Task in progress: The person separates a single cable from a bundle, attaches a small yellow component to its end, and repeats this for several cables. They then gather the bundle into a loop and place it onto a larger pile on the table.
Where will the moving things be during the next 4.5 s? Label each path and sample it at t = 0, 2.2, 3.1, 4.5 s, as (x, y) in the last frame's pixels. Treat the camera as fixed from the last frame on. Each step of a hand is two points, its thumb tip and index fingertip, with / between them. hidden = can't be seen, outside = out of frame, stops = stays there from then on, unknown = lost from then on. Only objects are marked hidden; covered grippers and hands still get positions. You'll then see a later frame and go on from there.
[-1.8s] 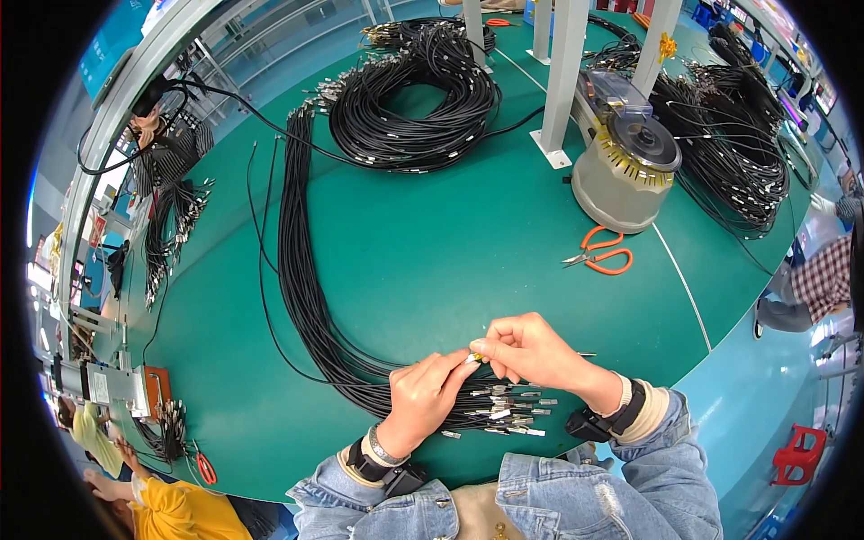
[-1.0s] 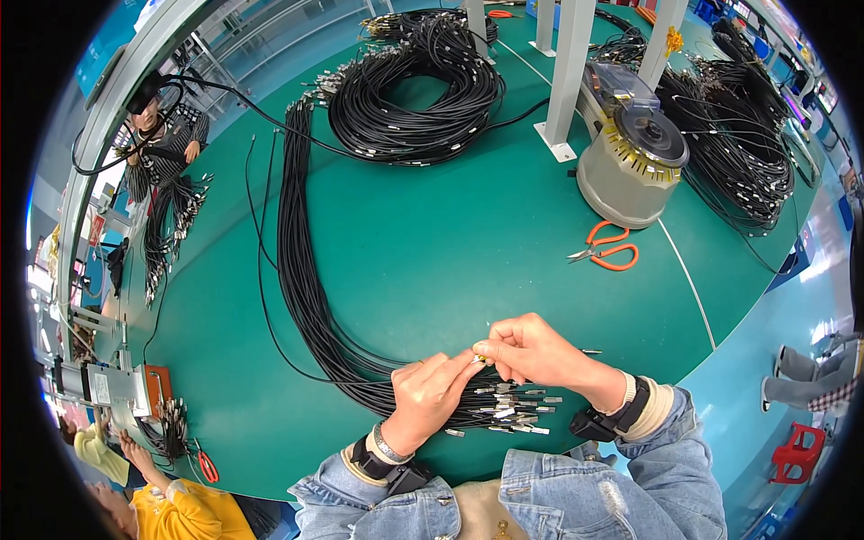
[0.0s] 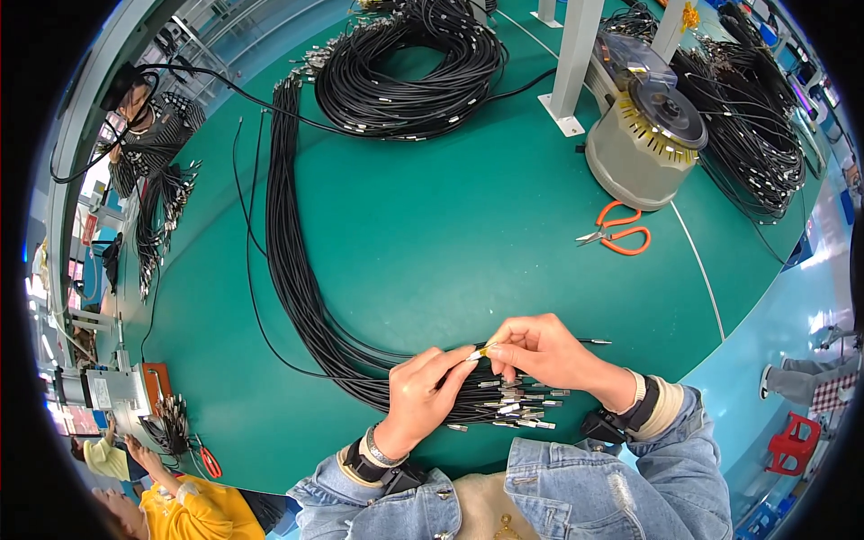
thin black cable bundle: (294, 290) (294, 290) (316, 328) (290, 410)
left hand: (469, 361)/(469, 350) (469, 366)/(465, 362) (300, 288)/(269, 281) (286, 373)/(239, 341)
right hand: (492, 350)/(491, 359) (484, 362)/(483, 360) (542, 380)/(536, 339) (434, 399)/(428, 395)

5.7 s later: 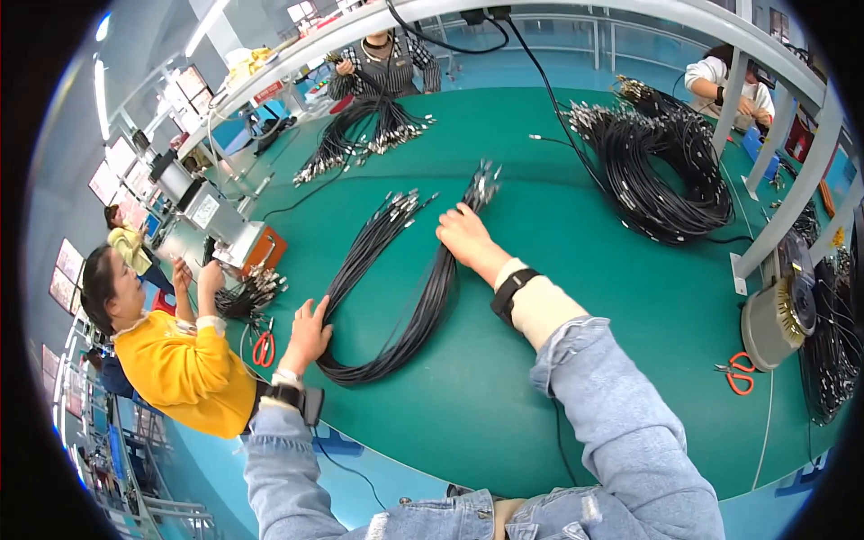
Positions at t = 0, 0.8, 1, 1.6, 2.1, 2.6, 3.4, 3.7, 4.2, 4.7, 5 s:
thin black cable bundle: (344, 375) (333, 368) (331, 352) (320, 351) (318, 348) (324, 324) stops
thick black cable bundle with white labels: hidden hidden hidden hidden hidden hidden (711, 160) (707, 164) (673, 187) (741, 137) (726, 134)
left hand: (332, 333)/(328, 300) (450, 272)/(444, 265) (415, 241)/(411, 241) (382, 253)/(351, 245) (364, 355)/(348, 336) (367, 319)/(350, 296) (677, 225)/(685, 196) (655, 218)/(648, 194) (658, 220)/(651, 193) (660, 207)/(650, 189) (647, 184)/(637, 168)
right hand: (451, 240)/(450, 241) (434, 233)/(426, 225) (442, 221)/(426, 202) (521, 281)/(518, 257) (570, 321)/(565, 296) (675, 226)/(688, 195) (704, 172)/(707, 167) (704, 182)/(707, 179) (666, 200)/(670, 180) (738, 148)/(738, 149) (725, 139)/(725, 132)

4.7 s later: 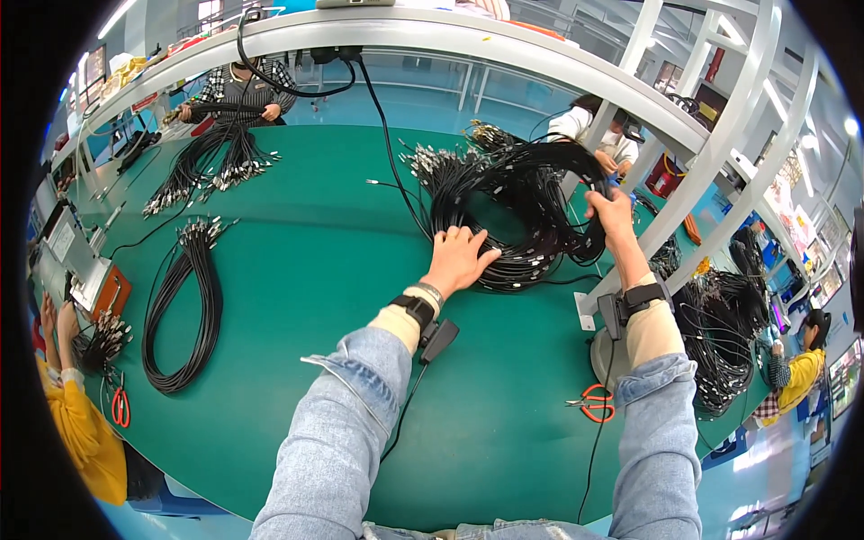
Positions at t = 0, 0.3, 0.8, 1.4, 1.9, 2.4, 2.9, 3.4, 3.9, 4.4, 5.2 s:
thick black cable bundle with white labels: (591, 182) (575, 181) (609, 142) (538, 222) (538, 277) (497, 269) (498, 285) (508, 276) (445, 428) (302, 470) (283, 443)
left hand: (494, 255)/(484, 237) (483, 231)/(473, 214) (477, 225)/(462, 203) (472, 153)/(513, 177) (509, 176)/(502, 185) (481, 167)/(493, 171) (463, 202)/(460, 207) (483, 162)/(483, 166) (424, 273)/(436, 264) (341, 373)/(336, 364) (325, 312)/(319, 296)
right hand: (586, 193)/(587, 194) (572, 185)/(575, 178) (603, 159)/(607, 137) (541, 243)/(544, 205) (570, 288)/(564, 286) (578, 212)/(555, 214) (559, 203)/(562, 205) (585, 193)/(586, 190) (534, 393)/(540, 338) (432, 468)/(415, 455) (411, 466)/(407, 446)

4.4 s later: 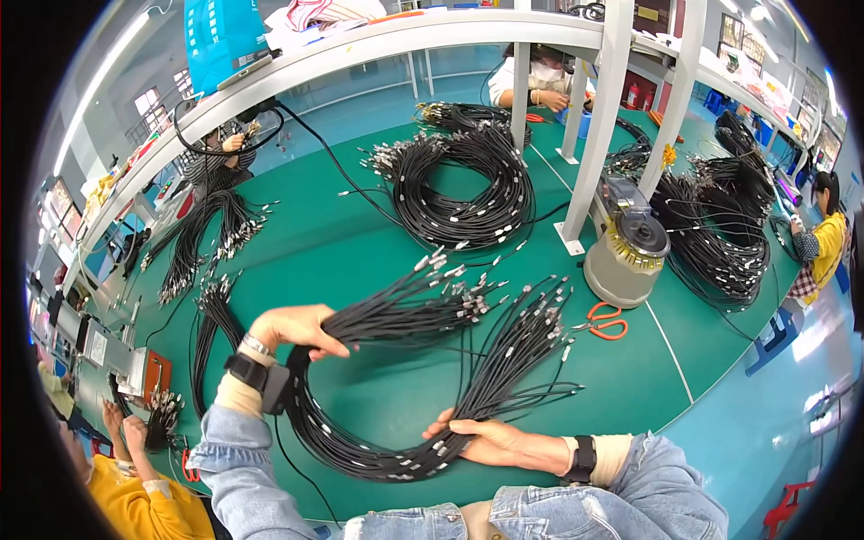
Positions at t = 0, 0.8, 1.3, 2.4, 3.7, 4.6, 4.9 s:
thick black cable bundle with white labels: (337, 452) (323, 434) (274, 412) (299, 437) (277, 364) (285, 377) (279, 369)
left hand: (348, 357)/(344, 352) (327, 314)/(320, 303) (244, 295)/(232, 272) (271, 315)/(270, 284) (336, 392)/(325, 368) (367, 390)/(353, 362) (339, 390)/(326, 367)
right hand: (454, 424)/(439, 416) (430, 425)/(423, 407) (383, 427)/(359, 364) (440, 463)/(406, 434) (474, 363)/(455, 326) (468, 384)/(465, 375) (503, 380)/(500, 373)

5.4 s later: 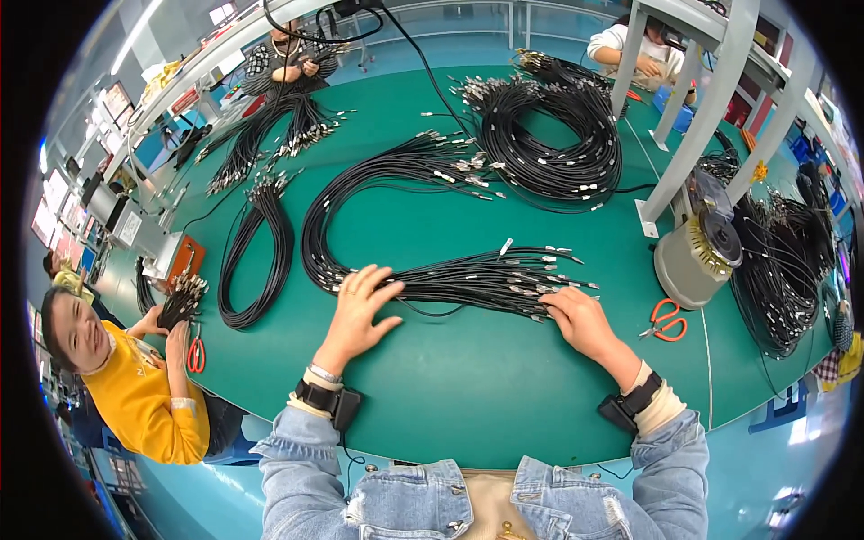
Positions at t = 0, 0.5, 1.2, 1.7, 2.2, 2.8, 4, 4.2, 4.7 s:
single black cable: (432, 313) (413, 327) (410, 365) hidden hidden hidden (365, 332) stops
left hand: (395, 314)/(393, 291) (404, 341)/(389, 337) (400, 366)/(394, 361) (452, 283)/(446, 258) (429, 324)/(432, 283) (515, 349)/(513, 342) (515, 368)/(516, 364) (507, 364)/(507, 363) (507, 356)/(506, 354)
right hand: (549, 317)/(546, 298) (518, 271)/(514, 247) (514, 350)/(513, 337) (555, 267)/(551, 261) (548, 308)/(540, 295) (558, 336)/(554, 319) (537, 355)/(533, 354) (543, 348)/(537, 347) (740, 283)/(735, 280)

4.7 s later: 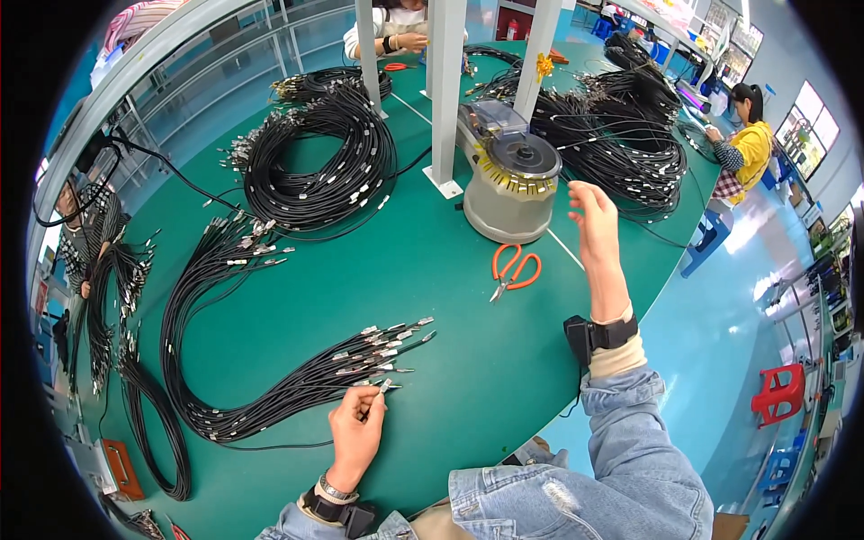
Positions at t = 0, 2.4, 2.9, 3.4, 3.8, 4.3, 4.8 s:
left hand: (379, 398)/(377, 396) (384, 409)/(376, 413) (385, 412)/(377, 414) (386, 412)/(377, 414) (383, 411)/(375, 406) (385, 414)/(377, 397) (376, 411)/(370, 404)
right hand: (575, 187)/(568, 187) (389, 408)/(393, 404) (389, 407)/(394, 405) unknown

